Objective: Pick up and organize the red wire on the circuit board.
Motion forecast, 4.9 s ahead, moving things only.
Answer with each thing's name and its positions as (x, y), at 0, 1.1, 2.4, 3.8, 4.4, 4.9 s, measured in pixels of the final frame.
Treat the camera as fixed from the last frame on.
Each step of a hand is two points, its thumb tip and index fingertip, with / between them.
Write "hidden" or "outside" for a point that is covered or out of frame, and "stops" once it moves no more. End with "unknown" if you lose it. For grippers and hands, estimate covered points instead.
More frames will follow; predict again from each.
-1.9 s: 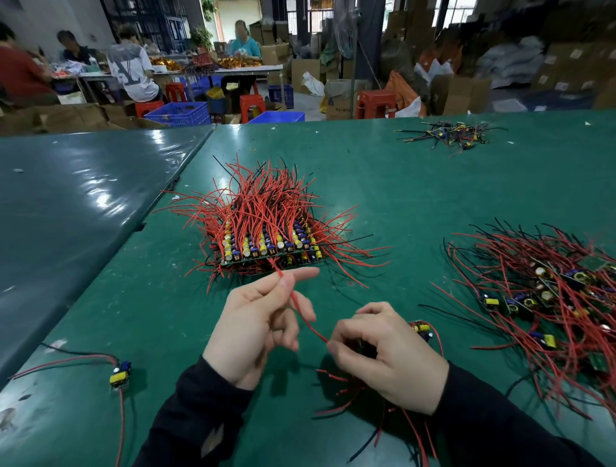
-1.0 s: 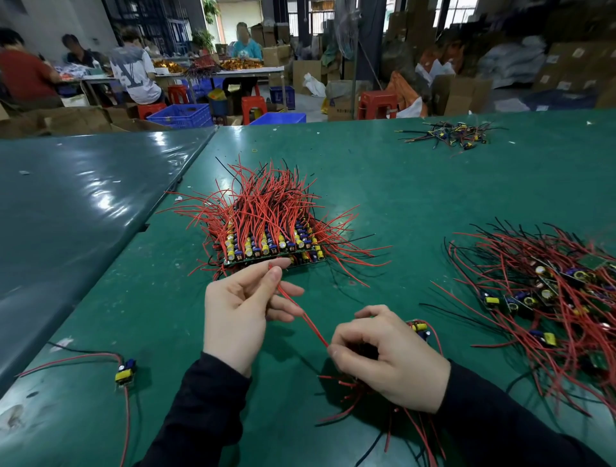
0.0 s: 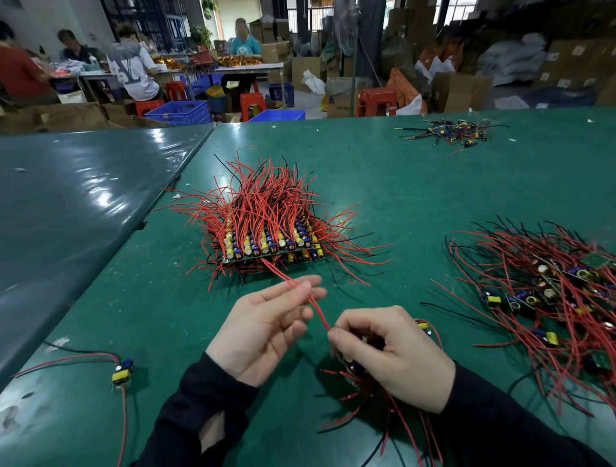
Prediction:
small circuit board with red and black wires: (360, 356) (379, 272) (339, 309) (354, 344) (353, 354) (353, 356)
left hand: (309, 290)/(324, 282) (278, 266)/(309, 264) (334, 296)/(333, 282) (347, 316)/(344, 298) (325, 302)/(333, 293) (301, 281)/(303, 261)
right hand: (327, 330)/(341, 356) (392, 266)/(384, 260) (334, 307)/(325, 305) (334, 321)/(332, 347) (329, 326)/(339, 356) (328, 328)/(338, 356)

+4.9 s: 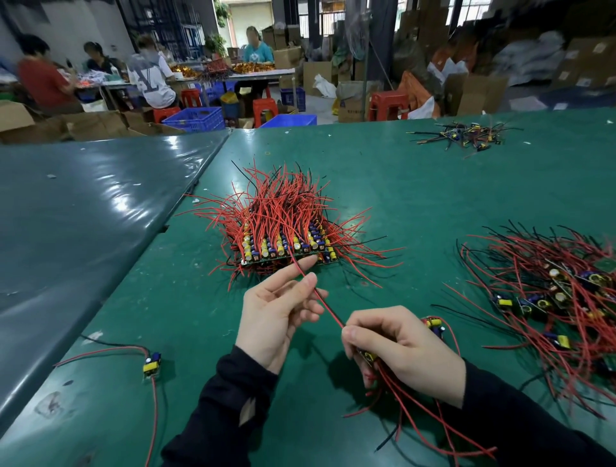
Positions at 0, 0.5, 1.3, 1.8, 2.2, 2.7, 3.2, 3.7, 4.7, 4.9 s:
small circuit board with red and black wires: (367, 352) (371, 362) (375, 378) (377, 374) (429, 289) (577, 255) (567, 262) (553, 272) stops
strip of joined circuit boards with wires: (416, 330) (416, 330) (416, 330) (416, 330) (416, 330) (416, 330) (416, 330) (365, 302) (369, 309) (369, 309)
small circuit board with red and black wires: hidden hidden hidden hidden hidden (409, 331) (409, 331) (350, 299) stops
left hand: (317, 282)/(319, 264) (317, 287)/(319, 272) (300, 280)/(309, 278) (296, 272)/(306, 272) (265, 262)/(290, 268) (270, 272)/(294, 280) (302, 276)/(318, 288) (355, 309)/(353, 302) (357, 307)/(354, 320) (353, 299)/(354, 310)
right hand: (343, 326)/(352, 353) (341, 334)/(353, 364) (348, 348)/(361, 376) (350, 348)/(371, 371) (412, 296)/(395, 268) (544, 271)/(555, 253) (511, 335)/(476, 301) (359, 319)/(365, 299) (368, 317)/(362, 315) (370, 315)/(365, 313)

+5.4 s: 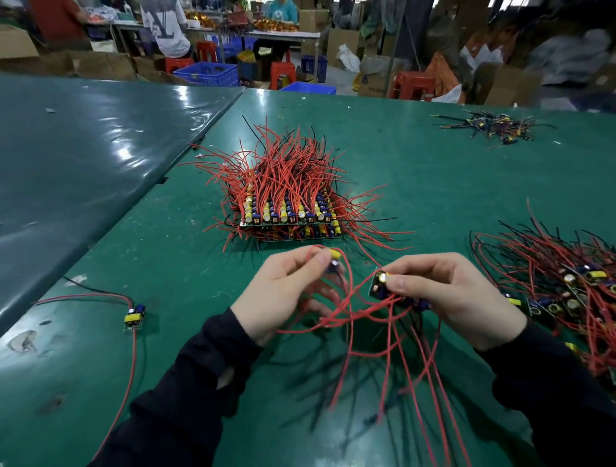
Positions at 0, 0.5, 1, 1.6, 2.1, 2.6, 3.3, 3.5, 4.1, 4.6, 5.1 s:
strip of joined circuit boards with wires: (399, 292) (384, 330) stops
small circuit board with red and black wires: (332, 259) (304, 231) (354, 279) (371, 275) (367, 301) (361, 344) (360, 328) (357, 324) (379, 326) (372, 306) (372, 306)
left hand: (331, 253)/(342, 267) (308, 235)/(314, 242) (353, 284)/(361, 300) (318, 256)/(353, 244) (357, 319)/(366, 272) (361, 324)/(364, 313) (351, 299)/(351, 300) (353, 284)/(340, 285) (365, 293)/(367, 290) (352, 284)/(360, 287) (341, 275)/(357, 264)
right hand: (378, 286)/(377, 290) (384, 267)/(374, 262) (355, 295)/(347, 269) (374, 274)/(355, 261) (357, 286)/(334, 298) (333, 341)/(323, 346) (341, 317)/(326, 329) (343, 322)/(323, 321) (351, 292)/(350, 316) (347, 299)/(352, 315) (347, 299)/(351, 313)

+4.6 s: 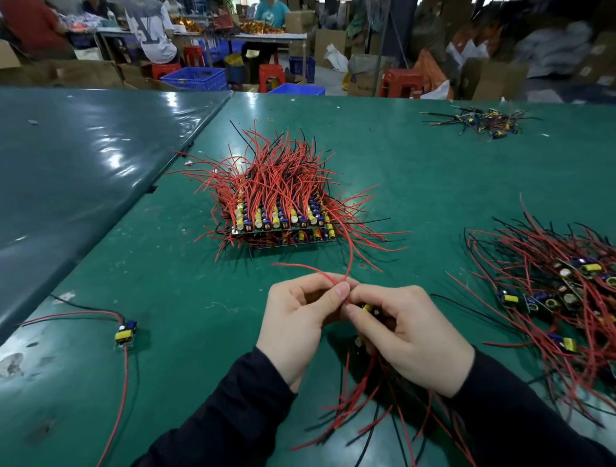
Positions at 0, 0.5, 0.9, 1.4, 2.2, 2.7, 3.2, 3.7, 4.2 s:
small circuit board with red and black wires: (370, 311) (369, 311) (371, 314) (367, 323) (364, 333) (372, 337) (367, 348) (366, 349) (368, 329)
left hand: (348, 290)/(357, 293) (337, 281)/(353, 269) (336, 275)/(345, 267) (323, 267)/(333, 265) (308, 261)/(323, 256) (299, 249)/(306, 237) (294, 253)/(298, 240) (280, 248)/(291, 243) (304, 251)/(311, 240)
right hand: (344, 306)/(349, 322) (344, 306)/(348, 320) (343, 308)/(344, 324) (336, 317)/(345, 336) (332, 329)/(333, 356) (348, 323)/(351, 345) (334, 332)/(332, 357) (330, 332)/(328, 358) (339, 313)/(338, 331)

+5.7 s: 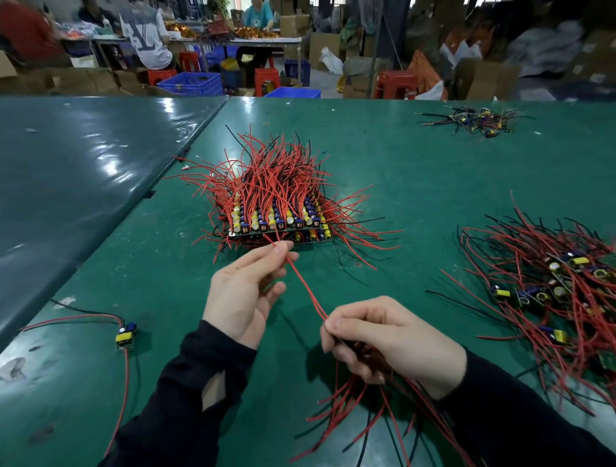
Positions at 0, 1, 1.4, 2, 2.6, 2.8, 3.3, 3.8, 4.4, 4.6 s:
small circuit board with red and black wires: (354, 343) (371, 329) (360, 322) (381, 277) (383, 269) (362, 254) (334, 266) (347, 285) (345, 299) (365, 316)
left hand: (285, 247)/(292, 246) (262, 231)/(268, 237) (261, 247)/(270, 240) (363, 300)/(358, 289) (389, 316)/(393, 319) (323, 249)/(354, 272) (320, 258)/(331, 249) (344, 284)/(345, 274) (339, 281)/(337, 273) (356, 294)/(359, 281)
right hand: (322, 324)/(326, 353) (337, 309)/(344, 333) (327, 321)/(321, 339) (376, 254)/(380, 256) (391, 245)/(397, 249) (387, 256)/(387, 253) (339, 293)/(347, 289) (358, 274)/(334, 287) (329, 313)/(335, 315) (343, 306)/(345, 319)

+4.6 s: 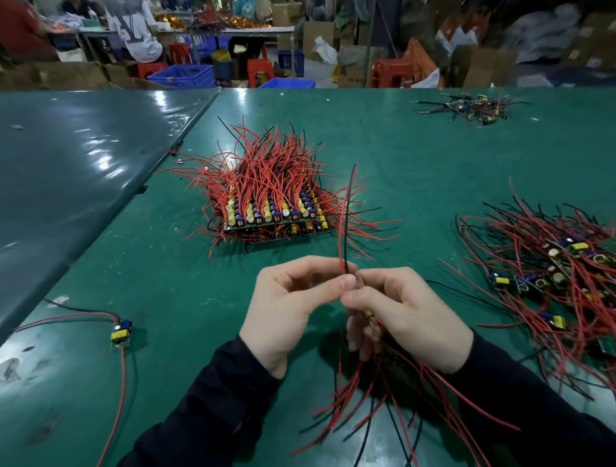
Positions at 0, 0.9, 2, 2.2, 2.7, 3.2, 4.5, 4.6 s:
small circuit board with red and black wires: (364, 308) (364, 329) (362, 352) (364, 361) (361, 327) (371, 272) (382, 227) (419, 207)
left hand: (355, 286)/(357, 272) (326, 268)/(330, 254) (304, 252)/(303, 252) (296, 251)/(295, 254) (286, 232)/(284, 233) (373, 304)/(392, 311) (378, 288)/(403, 302) (373, 281)/(398, 287)
right hand: (341, 298)/(345, 311) (330, 299)/(343, 338) (323, 325)/(345, 363) (320, 333)/(345, 371) (326, 290)/(325, 327) (371, 249)/(361, 250) (388, 237)/(368, 214) (422, 222)/(403, 201)

